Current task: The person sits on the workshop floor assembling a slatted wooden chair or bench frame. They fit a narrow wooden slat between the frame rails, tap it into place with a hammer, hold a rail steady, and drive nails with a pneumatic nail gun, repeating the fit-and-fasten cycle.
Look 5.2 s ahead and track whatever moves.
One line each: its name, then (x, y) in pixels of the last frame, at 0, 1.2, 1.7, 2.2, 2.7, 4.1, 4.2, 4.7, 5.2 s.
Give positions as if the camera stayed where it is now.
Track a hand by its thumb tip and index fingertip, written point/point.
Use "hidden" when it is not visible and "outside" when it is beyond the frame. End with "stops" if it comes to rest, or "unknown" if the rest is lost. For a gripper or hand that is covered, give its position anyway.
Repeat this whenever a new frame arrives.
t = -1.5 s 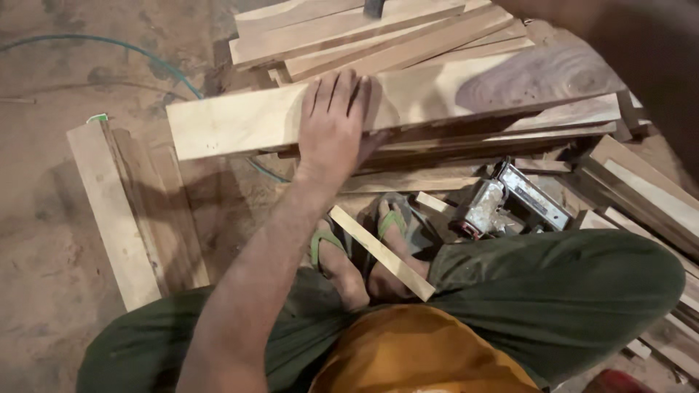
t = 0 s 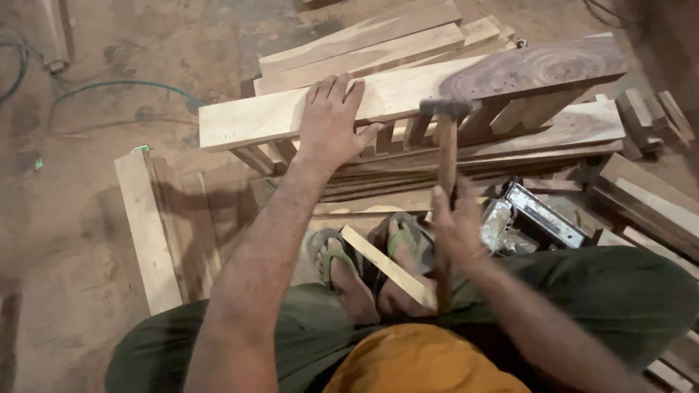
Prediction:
slatted wooden frame: (413, 104) (414, 106) (402, 112) (417, 104) stops
wooden-handled hammer: (446, 186) (476, 148) (480, 304) (450, 259) (450, 259) (474, 301) (476, 298) (495, 251) (501, 137)
narrow pale wooden slat: (388, 267) (388, 267) (388, 267) (373, 254) (432, 221) (400, 260) stops
left hand: (377, 130)/(359, 83) (372, 137)/(353, 76) (393, 123)/(353, 78) (384, 128)/(352, 77) (379, 131)/(354, 80) (382, 129)/(352, 80) (385, 129)/(353, 80) (379, 131)/(357, 77) (373, 135)/(356, 79)
right hand: (435, 188)/(443, 183) (463, 167)/(441, 119) (446, 269)/(440, 253) (374, 275)/(377, 253) (422, 205)/(415, 203) (414, 237)/(424, 232) (432, 240)/(445, 231) (455, 241)/(458, 221) (460, 162)/(462, 144)

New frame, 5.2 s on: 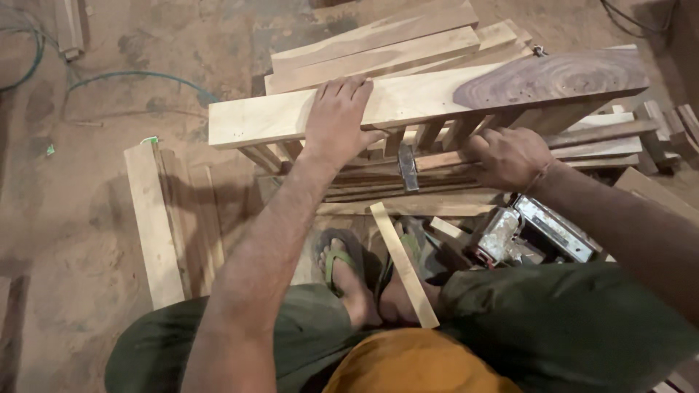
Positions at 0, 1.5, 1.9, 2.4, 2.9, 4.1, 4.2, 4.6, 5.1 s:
slatted wooden frame: (428, 109) (422, 112) (420, 113) (417, 110) (413, 109) (399, 111) (397, 111) (393, 110) (417, 108)
wooden-handled hammer: (513, 148) (460, 304) (454, 295) stops
pneumatic nail gun: (530, 233) (530, 233) (533, 231) (528, 231) (581, 179) (500, 40) (495, 40) (472, 31) (537, 121)
left hand: (382, 139)/(368, 82) (400, 134)/(364, 83) (386, 136)/(365, 84) (377, 96)/(354, 82) (379, 90)/(356, 80) (376, 92)/(356, 89) (375, 91)/(354, 87) (371, 95)/(352, 89) (370, 92)/(356, 82)
right hand: (469, 170)/(473, 152) (450, 259)/(454, 254) (498, 256)/(504, 246) (500, 263)/(501, 245) (581, 204)/(593, 189) (520, 59)/(539, 47) (515, 64)/(537, 53) (494, 85)/(490, 65) (546, 160)/(542, 129)

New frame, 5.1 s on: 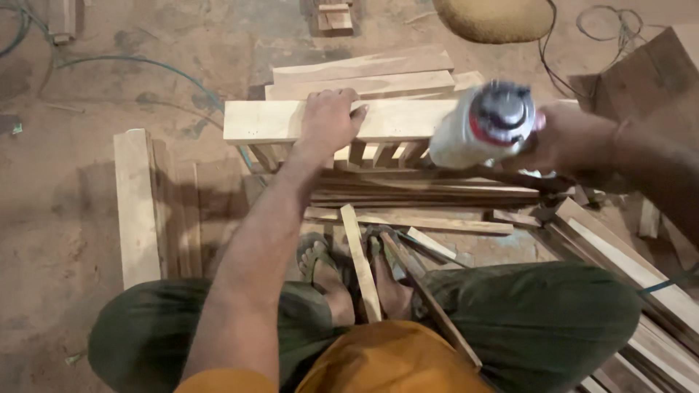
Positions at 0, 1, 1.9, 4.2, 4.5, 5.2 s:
slatted wooden frame: (404, 129) (428, 134) (460, 134) hidden (432, 155) (461, 137)
narrow pale wooden slat: (362, 263) (362, 263) (362, 263) (362, 263) (362, 263) (412, 254)
pneumatic nail gun: (502, 136) (498, 239) (503, 251) stops
left hand: (367, 110)/(355, 101) (357, 153)/(343, 100) (400, 158)/(392, 107) unknown
right hand: (505, 174)/(502, 153) (480, 249)/(488, 238) (409, 153)/(401, 145) (428, 248)/(428, 247) (410, 245)/(411, 232) (396, 256)/(399, 233)

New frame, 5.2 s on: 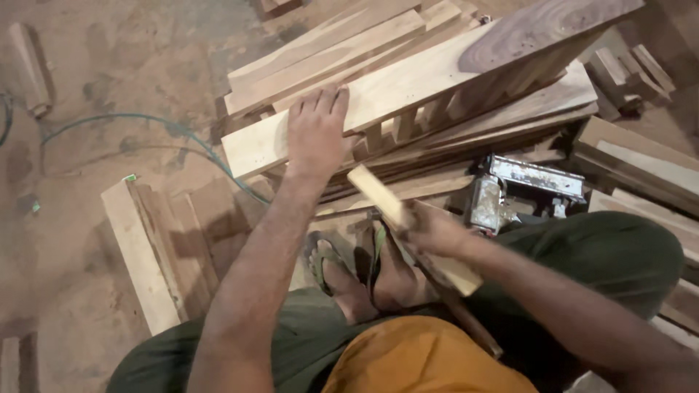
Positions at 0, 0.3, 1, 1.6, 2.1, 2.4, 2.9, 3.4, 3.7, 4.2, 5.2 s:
slatted wooden frame: (431, 85) (428, 91) (418, 95) (428, 81) (425, 83) (426, 81) (423, 83) (422, 81) (422, 79) (424, 79) (433, 83)
narrow pale wooden slat: (415, 229) (433, 210) (410, 200) (429, 202) (428, 201) (429, 200) (429, 200) (428, 199) (430, 199) (429, 199) (424, 195)
left hand: (360, 139)/(343, 86) (358, 138)/(342, 86) (353, 138)/(338, 88) (357, 138)/(342, 85) (358, 137)/(341, 85) (356, 139)/(341, 85) (357, 137)/(341, 86) (365, 137)/(338, 84) (355, 138)/(338, 85) (357, 136)/(339, 88) (365, 134)/(361, 130)
right hand: (401, 234)/(401, 207) (428, 219)/(433, 183) (402, 216)/(416, 186) (411, 201)/(418, 167) stops

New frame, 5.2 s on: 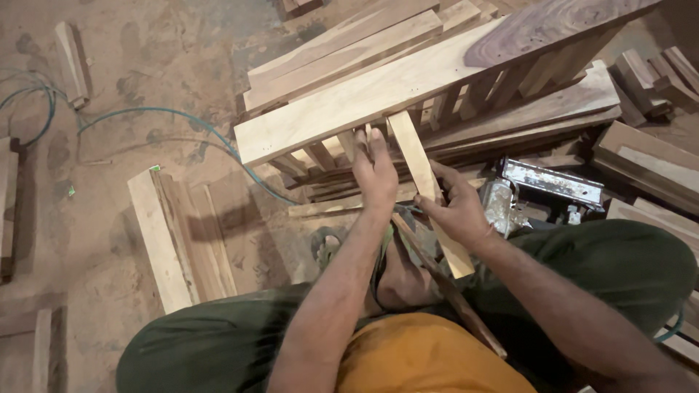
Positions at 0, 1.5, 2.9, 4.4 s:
narrow pale wooden slat: (430, 194) (427, 200) (425, 200) (450, 245)
left hand: (372, 132)/(370, 127) (357, 110)/(372, 130) (362, 105)/(375, 134) (368, 104)/(372, 138)
right hand: (416, 198)/(428, 163) (416, 202)/(426, 167) (420, 196)/(424, 166) (388, 136)/(392, 127)

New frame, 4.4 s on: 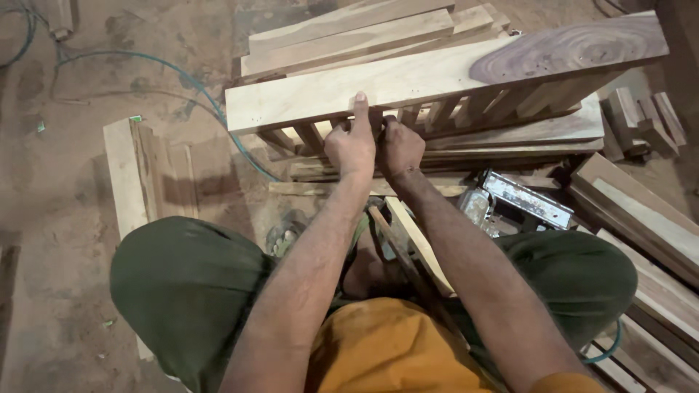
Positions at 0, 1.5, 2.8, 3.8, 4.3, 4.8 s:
slatted wooden frame: (442, 90) (433, 87) (399, 96) (426, 93) (424, 82) (421, 85)
pneumatic nail gun: (511, 207) (552, 152) (482, 36) (550, 164) (544, 204) (527, 215)
left hand: (363, 95)/(362, 129) (367, 93)/(369, 130) (373, 91)/(374, 117) (382, 94)/(372, 112) (377, 104)/(341, 58) unknown
right hand: (378, 130)/(384, 122) (576, 178)/(591, 160) (493, 63)/(496, 46) (554, 194)/(582, 189) (526, 213)/(532, 198) (488, 231)/(501, 219)

